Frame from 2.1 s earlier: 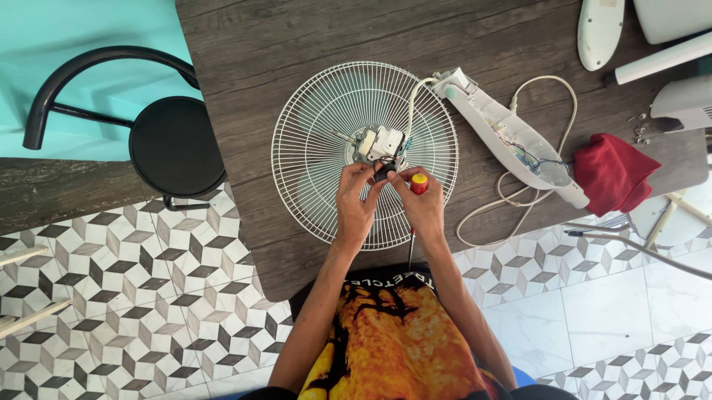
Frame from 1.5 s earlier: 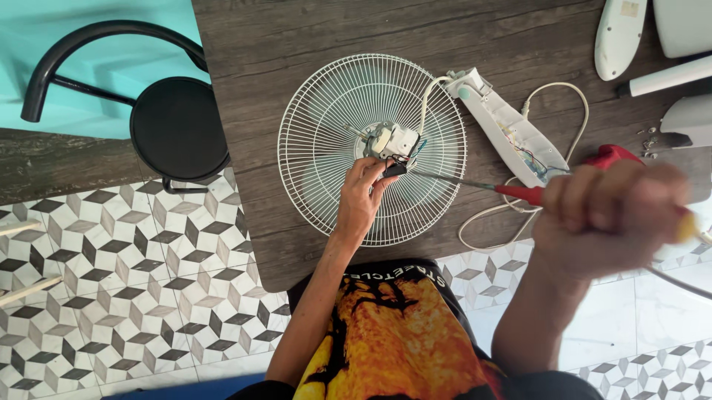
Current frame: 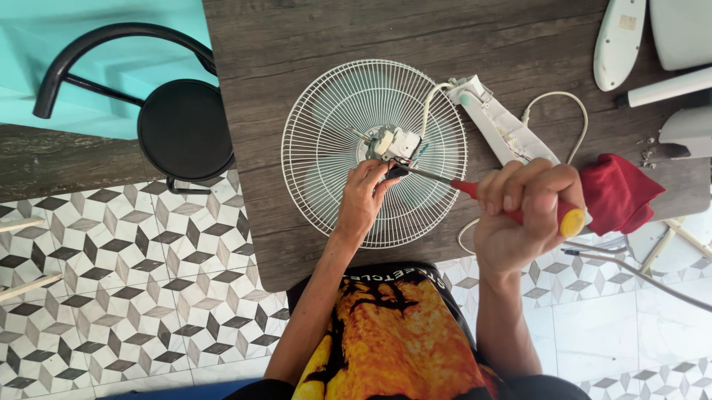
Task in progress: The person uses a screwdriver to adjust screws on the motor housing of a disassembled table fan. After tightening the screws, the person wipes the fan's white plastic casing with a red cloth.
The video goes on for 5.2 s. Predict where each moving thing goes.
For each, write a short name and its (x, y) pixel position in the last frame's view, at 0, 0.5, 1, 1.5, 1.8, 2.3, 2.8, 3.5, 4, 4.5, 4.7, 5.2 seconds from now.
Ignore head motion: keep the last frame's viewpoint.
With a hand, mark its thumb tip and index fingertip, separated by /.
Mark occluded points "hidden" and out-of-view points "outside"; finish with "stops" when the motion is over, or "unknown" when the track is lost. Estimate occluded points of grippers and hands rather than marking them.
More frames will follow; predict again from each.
red screwdriver with yellow cap: (476, 191) (492, 200) (500, 187) (478, 179) (481, 187) (491, 207) (493, 204) (493, 188) (469, 182) (464, 177) (458, 180) (460, 171)
right hand: (546, 192)/(528, 201) (493, 195)/(528, 179) (494, 178)/(537, 155) (492, 178)/(516, 143) (480, 188)/(525, 168) (493, 212)/(543, 201) (511, 207)/(540, 193) (503, 183)/(537, 159) (481, 174)/(509, 150) (479, 159)/(503, 137) (451, 177)/(480, 158) (455, 167)/(492, 149)

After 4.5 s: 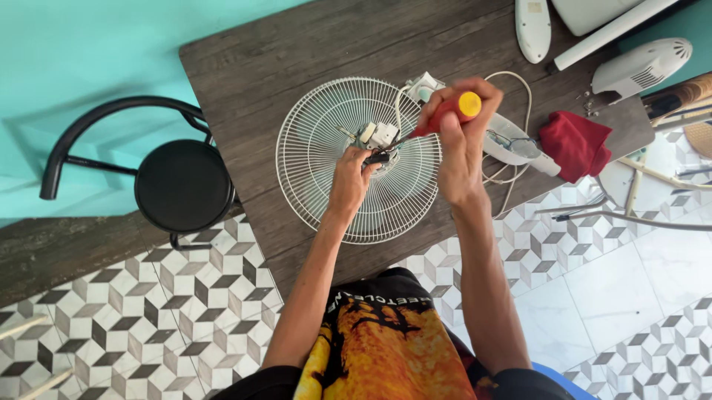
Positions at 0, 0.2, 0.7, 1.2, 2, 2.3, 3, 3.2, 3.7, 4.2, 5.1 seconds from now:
red screwdriver with yellow cap: (436, 122) (431, 123) (432, 118) (426, 111) (430, 123) (434, 121) (439, 122) (423, 122) (436, 117) (424, 123) (422, 117)
right hand: (442, 103)/(456, 84) (426, 121)/(443, 102) (426, 116)/(450, 95) (440, 112)/(451, 94) (429, 114)/(455, 109) (432, 114)/(448, 89) (427, 111)/(445, 86) (419, 124)/(432, 97) (421, 112)/(452, 91) (419, 128)/(433, 106) (421, 121)/(421, 96)

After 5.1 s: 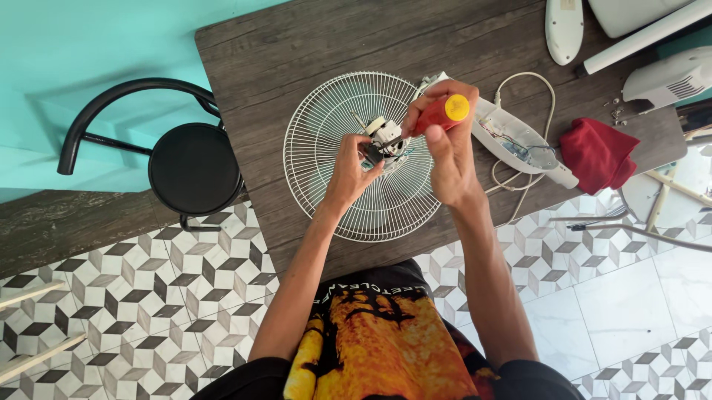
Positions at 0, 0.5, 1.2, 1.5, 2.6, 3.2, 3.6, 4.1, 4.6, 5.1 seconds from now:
red screwdriver with yellow cap: (429, 119) (428, 113) (426, 113) (442, 115) (432, 107) (441, 116) (434, 114) (450, 108) (424, 112) (434, 128)
right hand: (427, 124)/(430, 97) (418, 116)/(432, 93) (423, 114)/(428, 93) (433, 87)/(459, 92) (423, 104)/(433, 71) (427, 93)/(456, 92) (427, 122)/(435, 85) (440, 87)/(474, 84) (411, 119)/(438, 90) (416, 128)/(437, 102)

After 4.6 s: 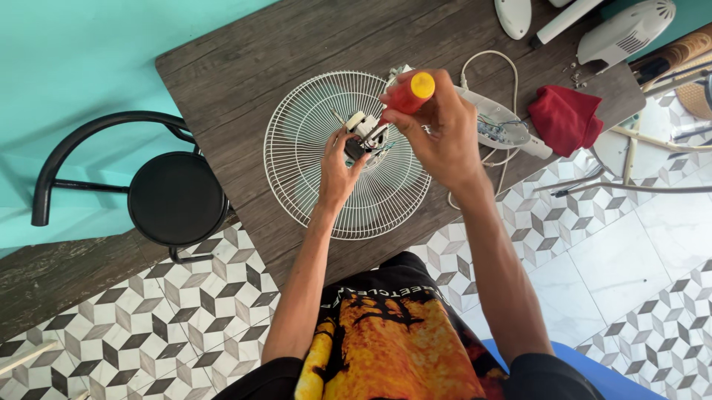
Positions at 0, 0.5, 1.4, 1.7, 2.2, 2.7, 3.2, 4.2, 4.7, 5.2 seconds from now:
red screwdriver with yellow cap: (398, 103) (411, 117) (462, 108) (515, 138) (477, 164) (423, 172) (405, 159) (405, 146) (395, 145) (400, 132)
left hand: (371, 155)/(355, 134) (370, 155)/(354, 134) (369, 157)/(356, 138) (368, 158)/(355, 137) (363, 158)/(350, 136) (364, 155)/(349, 135) (365, 148)/(347, 130) (372, 131)/(350, 124) (359, 127)/(341, 128) (359, 131)/(332, 133)
right hand: (388, 112)/(407, 81) (394, 119)/(409, 92) (461, 90)/(491, 77) (528, 120)/(552, 113) (473, 152)/(490, 150) (405, 167)/(410, 155) (385, 153)/(390, 147) (392, 160)/(386, 146) (384, 154)/(385, 138) (387, 137)/(389, 126)

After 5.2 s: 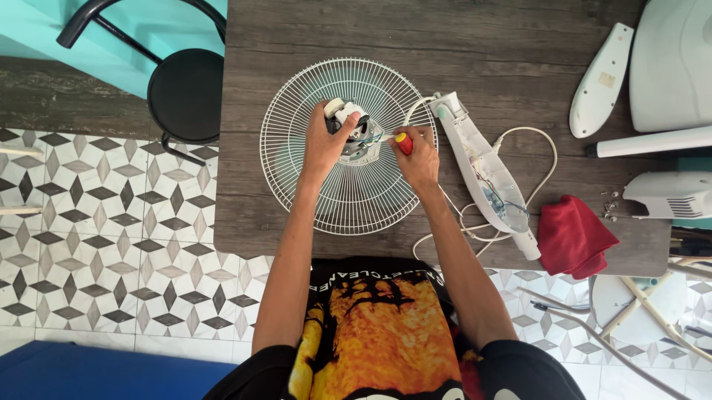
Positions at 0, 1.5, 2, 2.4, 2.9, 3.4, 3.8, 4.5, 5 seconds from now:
red screwdriver with yellow cap: (405, 146) (402, 123) (404, 102) (398, 124) (454, 165) (504, 216) (570, 205) (565, 187) (564, 188)
red cloth: (574, 237) (574, 237) (574, 237) (574, 237) (574, 237) (574, 237) (574, 237) (558, 241) (590, 257)
fan motor with round white wire grille: (352, 137) (346, 139) (344, 141) (344, 146) (357, 144) (386, 145) stops
left hand: (356, 116)/(339, 107) (358, 129)/(345, 108) (360, 134)/(344, 111) (334, 109)/(344, 98) (322, 126)/(334, 120) (438, 226)/(439, 211) (498, 201)/(501, 198) (515, 177)/(521, 177) (519, 180)/(528, 167)
right hand: (389, 142)/(398, 134) (382, 120)/(386, 108) (380, 101)/(380, 85) (384, 127)/(386, 106) (436, 145)/(441, 143) (503, 195)/(506, 195) (567, 206)/(555, 209) (540, 247)/(560, 231) (585, 255)/(590, 253)

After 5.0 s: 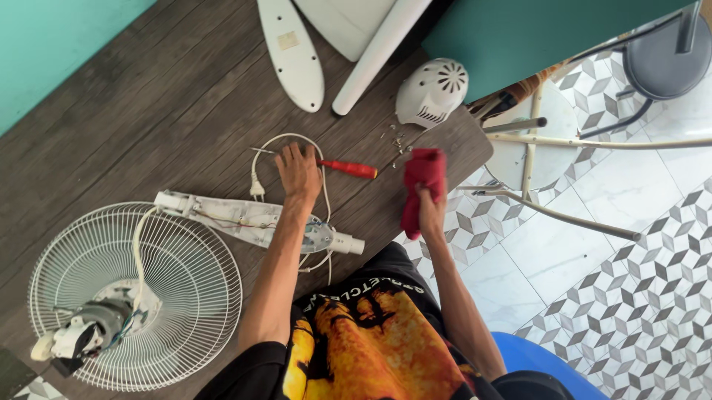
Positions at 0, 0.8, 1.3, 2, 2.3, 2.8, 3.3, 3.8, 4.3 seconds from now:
red screwdriver with yellow cap: (337, 166) (287, 310) stops
red cloth: (424, 184) (460, 179) (292, 264) (232, 353) (282, 248) (281, 242) (304, 272) (263, 289) (245, 312)
white vented plastic motor casing: (432, 92) (426, 122) (320, 199) (257, 256) (260, 280) (258, 258) (276, 261) (244, 267) (222, 267)
left hand: (317, 168)/(312, 153) (418, 159)/(380, 101) (281, 250)/(259, 226) (248, 315)/(232, 284) (240, 332)/(235, 291) (233, 311)/(259, 276) (252, 310)/(260, 267) (243, 303)/(231, 270) (215, 309)/(211, 276)
right hand: (420, 185)/(427, 174) (471, 181)/(490, 159) (313, 283)/(304, 237) (249, 361)/(238, 331) (275, 255)/(285, 222) (268, 240)/(279, 214) (289, 273)/(299, 246) (256, 290)/(264, 261) (244, 308)/(245, 283)

